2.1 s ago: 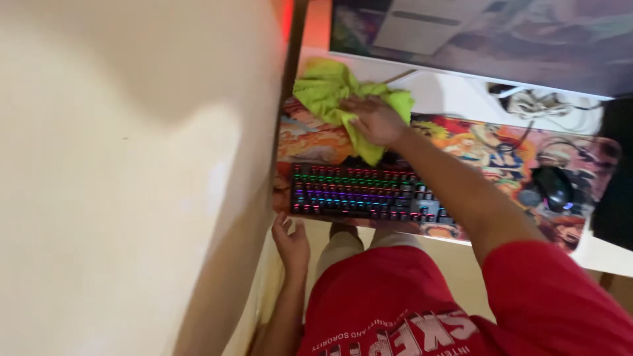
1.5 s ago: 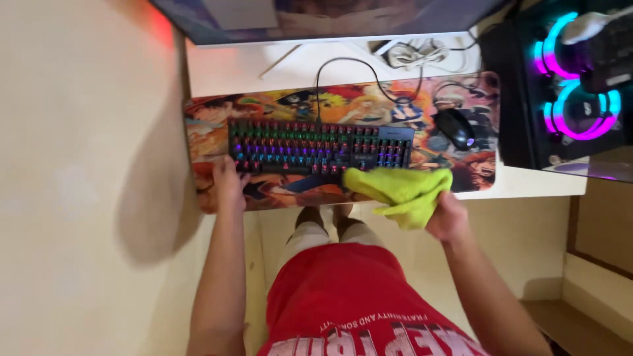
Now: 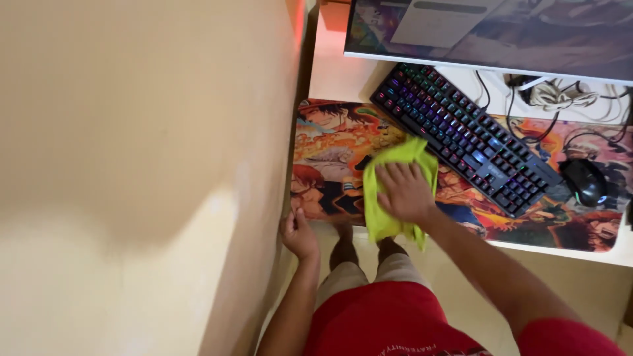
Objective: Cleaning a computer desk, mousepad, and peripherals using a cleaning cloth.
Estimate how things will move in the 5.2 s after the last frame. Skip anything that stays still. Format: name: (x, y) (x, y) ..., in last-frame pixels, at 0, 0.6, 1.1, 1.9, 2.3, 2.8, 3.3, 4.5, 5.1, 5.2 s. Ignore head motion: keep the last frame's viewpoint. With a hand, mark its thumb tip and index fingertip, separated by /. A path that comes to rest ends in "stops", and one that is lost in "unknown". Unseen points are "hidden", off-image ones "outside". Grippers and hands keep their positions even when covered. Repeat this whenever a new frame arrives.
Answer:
lime green cleaning cloth: (398, 190) (329, 112) (355, 152) (369, 162) (421, 197) (568, 239) (572, 238) (504, 183) (548, 229) (577, 237)
black backlit keyboard: (465, 138) (465, 138) (465, 138) (465, 138) (465, 138) (474, 138) (458, 139) (361, 160) (365, 151) (378, 152)
large anime-print mousepad: (455, 180) (441, 173) (444, 171) (468, 176) (460, 172) stops
left hand: (299, 209)/(297, 210) (301, 206)/(294, 201) (295, 197)/(294, 196) (310, 210)/(295, 206) (364, 194)/(356, 185) (465, 150)/(450, 155) (423, 156)/(436, 147) (326, 169)/(341, 163) (347, 166)/(340, 157) (368, 173)/(354, 165)
right hand: (380, 195)/(381, 165) (301, 130)/(305, 98) (332, 168)/(335, 136) (346, 166)/(357, 140) (403, 208)/(402, 180) (535, 257)/(548, 235) (540, 258)/(552, 238) (476, 179)/(498, 160) (524, 235)/(537, 213) (542, 244)/(560, 225)

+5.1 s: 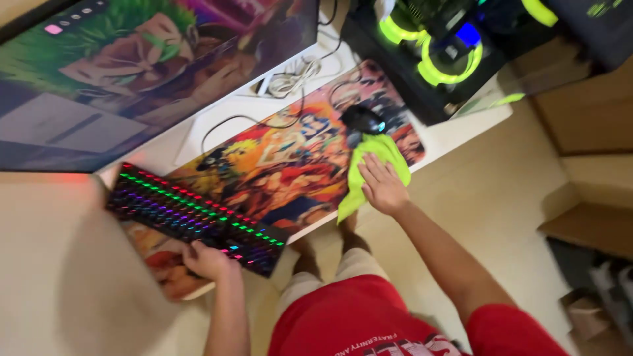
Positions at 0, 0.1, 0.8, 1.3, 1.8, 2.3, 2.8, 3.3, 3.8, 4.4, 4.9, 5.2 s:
lime green cleaning cloth: (374, 170) (398, 160) (395, 151) (336, 84) (345, 93) (344, 98) (315, 104) (311, 99) (331, 98) (332, 88) (258, 133) (276, 128)
black wired mouse: (364, 120) (364, 120) (368, 123) (314, 158) (308, 155) (310, 159) (310, 160) (304, 150) (306, 150) (314, 154) (304, 144) (310, 138)
coiled white cable: (293, 77) (293, 77) (293, 77) hidden hidden hidden hidden hidden hidden (311, 75) (317, 67) (317, 67)
left hand: (194, 238)/(190, 232) (210, 233)/(195, 235) (361, 140)/(369, 110) (317, 170)/(307, 142) (305, 163)/(298, 141) (309, 169)/(301, 143) (308, 170)/(298, 145) (303, 165)/(293, 139) (306, 160)/(292, 133) (314, 164)/(301, 139) (310, 161)/(289, 125) (308, 155)/(293, 117)
right hand: (363, 187)/(358, 165) (382, 183)/(382, 160) (372, 172)/(374, 149) (314, 70)/(311, 45) (327, 95)/(331, 67) (329, 109)/(318, 96) (295, 111)/(278, 97) (289, 109)/(274, 96) (312, 94)/(310, 84) (322, 79)/(320, 72) (241, 142)/(223, 127) (255, 139)/(250, 124)

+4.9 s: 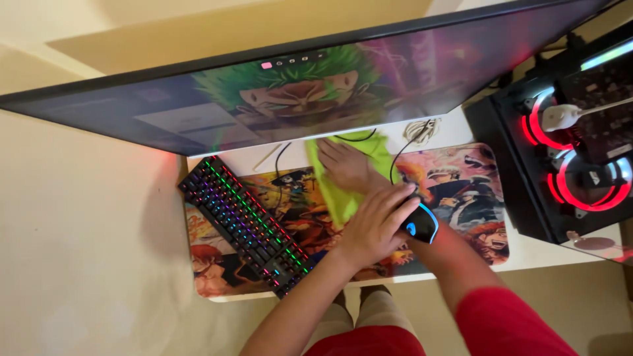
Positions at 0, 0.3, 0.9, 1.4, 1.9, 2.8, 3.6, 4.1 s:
lime green cleaning cloth: (348, 170) (367, 171) (371, 166) (362, 188) (453, 206) (512, 266) (536, 260) (537, 259)
black wired mouse: (417, 220) (426, 216) (407, 212) (358, 191) (351, 204) (308, 175) stops
large anime-print mousepad: (346, 222) (346, 222) (346, 222) (346, 222) (346, 222) (346, 222) (346, 222) (330, 223)
left hand: (412, 236)/(416, 200) (411, 228)/(423, 193) (408, 226)/(410, 189) (365, 207)/(370, 175) (351, 208)/(377, 194) (434, 294)/(447, 279) (471, 261)/(468, 248) (472, 254)/(469, 251)
right hand: (327, 172)/(318, 152) (341, 173)/(342, 157) (355, 151)/(353, 136) (366, 213)/(361, 187) (425, 195)/(447, 179) (498, 263)/(526, 252) (516, 267)/(532, 249) (506, 270)/(528, 255)

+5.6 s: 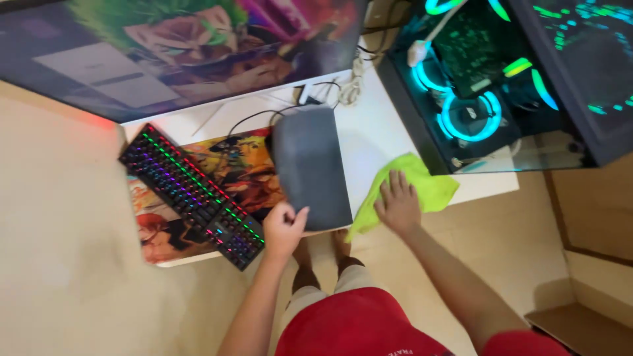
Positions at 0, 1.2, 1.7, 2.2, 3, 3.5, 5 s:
lime green cleaning cloth: (405, 190) (324, 141) (378, 183) (354, 118) (356, 144) (414, 204) (390, 193)
large anime-print mousepad: (267, 188) (245, 200) (248, 197) (250, 200) (251, 194) (247, 191) (253, 187)
left hand: (306, 209)/(291, 218) (219, 244)/(217, 244) (232, 238)/(229, 237) (241, 243)/(236, 242) (241, 239)/(234, 235) (252, 232)/(236, 222) (308, 223)/(294, 197)
right hand: (376, 203)/(384, 183) (291, 149)/(283, 129) (358, 178)/(369, 157) (349, 99)/(355, 78) (324, 138)/(342, 118) (407, 201)/(422, 183) (363, 203)/(358, 181)

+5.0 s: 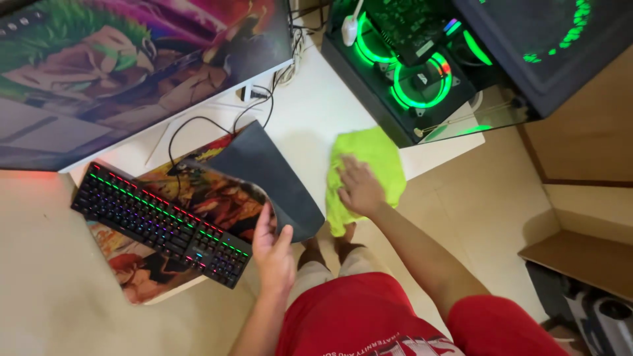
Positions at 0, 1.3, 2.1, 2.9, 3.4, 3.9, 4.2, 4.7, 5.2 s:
lime green cleaning cloth: (366, 176) (312, 150) (331, 172) (419, 200) (381, 225) (312, 242) (329, 240) (302, 221) (168, 306)
black wired mouse: (243, 161) (243, 161) (243, 161) (243, 161) (243, 161) (240, 157) (289, 148) (308, 150) (308, 150)
large anime-print mousepad: (228, 203) (234, 203) (237, 203) (240, 197) (241, 191) stops
left hand: (289, 229)/(268, 205) (234, 267)/(228, 259) (235, 258)/(229, 250) (373, 186)/(369, 178) (285, 203)/(278, 201) (268, 184)/(252, 158) (311, 179)/(307, 150) (273, 211)/(271, 202) (192, 292)/(195, 271)
right hand: (342, 192)/(333, 172) (295, 149)/(294, 126) (314, 170)/(306, 151) (427, 203)/(418, 191) (392, 217)/(383, 207) (323, 233)/(317, 227) (342, 238)/(335, 230) (314, 219)/(306, 209) (173, 346)/outside

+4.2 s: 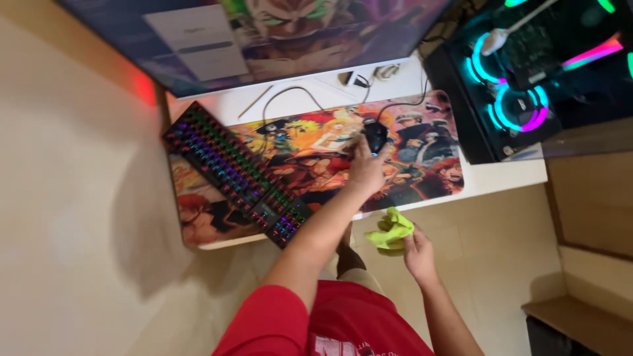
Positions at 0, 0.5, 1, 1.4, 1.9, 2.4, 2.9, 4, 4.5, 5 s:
lime green cleaning cloth: (391, 230) (383, 202) (245, 248) (235, 291) (242, 287) (283, 253) (287, 259) (223, 299) (224, 261) (290, 170)
black backlit keyboard: (238, 175) (238, 175) (238, 175) (240, 170) (246, 168) (361, 150) (375, 150) (372, 145) stops
black wired mouse: (375, 136) (398, 141) (398, 141) (398, 141) (398, 141) (398, 141) (398, 141) (398, 141) (398, 141) hidden
large anime-print mousepad: (316, 166) (316, 166) (316, 166) (316, 166) (316, 166) (316, 166) (316, 166) (320, 162) (329, 159) (393, 153)
left hand: (385, 170)/(390, 143) (356, 187)/(356, 179) (255, 245)/(261, 226) (235, 260)/(238, 241) (205, 286)/(210, 263) (295, 232)/(296, 213) (294, 250)/(290, 227) (193, 309)/(193, 292) (236, 253)/(233, 246) (321, 179)/(291, 162)
right hand: (405, 230)/(397, 223) (397, 202)/(390, 192) (263, 279)/(240, 285) (256, 174)/(264, 155) (257, 177)/(267, 160) (375, 161)/(382, 151) (395, 157)/(404, 147) (195, 232)/(191, 222) (338, 162)/(339, 146) (472, 177)/(473, 170)

